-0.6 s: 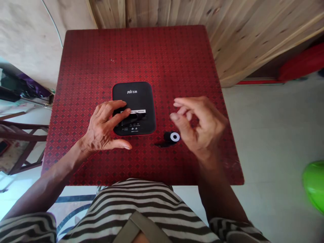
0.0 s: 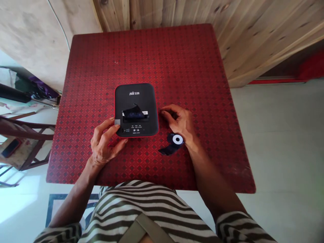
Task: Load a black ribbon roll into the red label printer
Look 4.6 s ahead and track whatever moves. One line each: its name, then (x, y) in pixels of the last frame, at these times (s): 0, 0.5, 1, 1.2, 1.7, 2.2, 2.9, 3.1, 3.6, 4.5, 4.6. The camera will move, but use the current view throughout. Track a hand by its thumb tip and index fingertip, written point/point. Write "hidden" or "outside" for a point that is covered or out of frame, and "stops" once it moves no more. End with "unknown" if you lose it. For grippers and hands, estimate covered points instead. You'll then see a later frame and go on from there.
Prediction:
red label printer with black lid: (136, 110) (136, 110) (136, 108) (134, 103) stops
black ribbon roll with white core: hidden hidden (134, 110) (134, 110) (131, 110) (131, 106) (177, 101) stops
black ribbon roll with white core: (176, 140) (176, 140) (176, 140) (176, 140) (176, 140) (176, 140) (176, 140) (176, 140) (179, 139) (133, 104) (131, 106)
left hand: (125, 138)/(119, 126) (125, 138)/(118, 124) (125, 137)/(118, 124) (126, 137)/(118, 124) (126, 137)/(118, 123) (127, 137)/(118, 123) (126, 136)/(117, 122) (127, 137)/(118, 122) (127, 138)/(119, 122) (123, 131)/(120, 122) (124, 131)/(122, 122)
right hand: (162, 112)/(158, 113) (162, 111)/(159, 113) (165, 108)/(162, 109) (161, 106)/(158, 106) (135, 103)/(133, 107) (137, 105)/(130, 102) (174, 109)/(178, 98) (193, 121)/(194, 115) (172, 148)/(172, 136) (132, 110)/(127, 105) (133, 106)/(128, 106)

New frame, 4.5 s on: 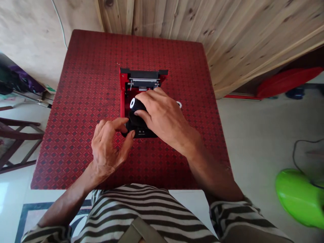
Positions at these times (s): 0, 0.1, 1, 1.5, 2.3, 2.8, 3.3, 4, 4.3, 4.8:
black ribbon roll with white core: (138, 105) (135, 107) (137, 113) (136, 113) (134, 113) (134, 113) (135, 113) (134, 113) (135, 112) (139, 113)
left hand: (130, 131)/(129, 122) (131, 131)/(131, 122) (135, 126)/(135, 120) (128, 120)/(132, 114) (130, 110)/(134, 108) (129, 111)/(134, 109) (132, 114)/(130, 116) (134, 121)/(133, 118) (135, 117)/(134, 116) (138, 115)/(136, 115)
right hand: (138, 110)/(133, 106) (138, 107)/(133, 107) (138, 114)/(133, 117) (140, 122)/(135, 122) (139, 118)/(138, 125) (139, 118)/(140, 123) (146, 117)/(143, 126) (143, 116)/(143, 123) (142, 109)/(141, 116) (146, 114)/(143, 115)

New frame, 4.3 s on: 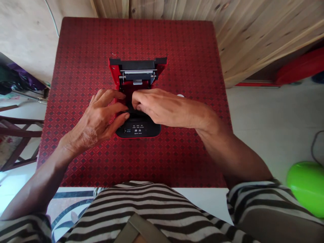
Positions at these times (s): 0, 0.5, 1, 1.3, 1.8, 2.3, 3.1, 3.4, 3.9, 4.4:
red label printer with black lid: (138, 99) (138, 99) (138, 99) (137, 106) (136, 106) (136, 107) (137, 108) (138, 108) (137, 102) (135, 103)
black ribbon roll with white core: (131, 109) (135, 110) (136, 109) (136, 110) hidden hidden hidden hidden (136, 105) (132, 104)
left hand: (129, 116)/(129, 113) (133, 113)/(131, 113) (136, 75)/(131, 28) (133, 90)/(143, 77) (128, 124)/(141, 113) (140, 144)/(139, 113) (125, 138)/(117, 123) stops
right hand: (138, 106)/(137, 113) (141, 111)/(139, 112) (150, 123)/(138, 120) (147, 129)/(140, 126) (150, 127)/(144, 125) (149, 127)/(144, 124) (148, 136)/(154, 125) (148, 136)/(153, 126) (148, 137)/(153, 126) (134, 99)/(131, 103)

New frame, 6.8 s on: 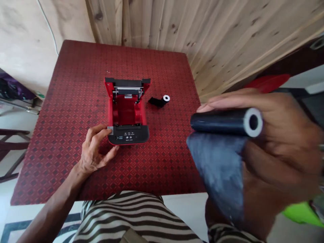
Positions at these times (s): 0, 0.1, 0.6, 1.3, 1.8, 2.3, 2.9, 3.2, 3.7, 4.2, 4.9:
black ribbon roll with white core: (227, 124) (174, 114) (125, 116) (125, 124) (125, 121) hidden hidden hidden hidden hidden (126, 117)
left hand: (117, 145)/(110, 129) (117, 145)/(111, 129) (117, 146)/(111, 129) (115, 147)/(108, 128) (122, 90)/(121, 74) (124, 150)/(128, 118) (125, 153)/(127, 118) (119, 146)/(111, 126) stops
right hand: (205, 125)/(194, 104) (169, 125)/(156, 104) (132, 116)/(127, 117) (133, 127)/(115, 123) (132, 132)/(124, 134) (132, 136)/(125, 135) (135, 138)/(132, 131) (153, 129)/(148, 128) (148, 130)/(142, 125) (148, 130)/(142, 124) (152, 127)/(145, 120)

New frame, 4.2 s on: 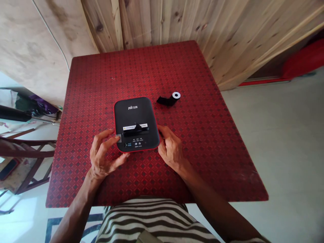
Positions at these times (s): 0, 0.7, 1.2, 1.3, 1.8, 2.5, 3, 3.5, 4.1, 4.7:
black ribbon roll with white core: hidden (133, 123) (131, 122) (131, 120) (185, 145) (165, 151) stops
black ribbon roll with white core: (175, 97) (175, 97) (175, 97) (175, 97) (175, 97) (175, 97) (179, 99) (141, 127) (130, 123) (133, 122)
left hand: (128, 150)/(119, 138) (130, 151)/(118, 136) (129, 150)/(120, 135) (129, 150)/(120, 135) (129, 150)/(120, 135) (129, 149)/(120, 134) (129, 152)/(120, 134) (133, 144)/(129, 128) (131, 137)/(131, 135) (133, 143)/(131, 134)
right hand: (158, 134)/(151, 128) (162, 130)/(153, 124) (132, 119)/(131, 123) (132, 120)/(130, 122) (178, 153)/(180, 139) (185, 121)/(183, 111) (174, 109)/(176, 99) (137, 150)/(141, 127) (134, 125)/(130, 123) (134, 121)/(133, 124)

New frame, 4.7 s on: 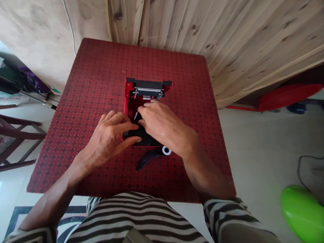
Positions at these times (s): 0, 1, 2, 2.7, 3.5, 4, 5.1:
red label printer with black lid: (145, 112) (145, 112) (145, 117) (142, 118) (141, 121) (142, 121) (144, 114)
left hand: (140, 137)/(138, 128) (134, 123)/(137, 122) (139, 119)/(144, 109) (139, 155)/(145, 120) (127, 145)/(127, 131) (130, 145)/(126, 130) (130, 145)/(126, 128)
right hand: (141, 116)/(139, 119) (140, 118)/(134, 118) (147, 138)/(142, 136) (149, 137)/(144, 134) (159, 125)/(152, 123) (157, 125)/(152, 123) (138, 114)/(135, 116)

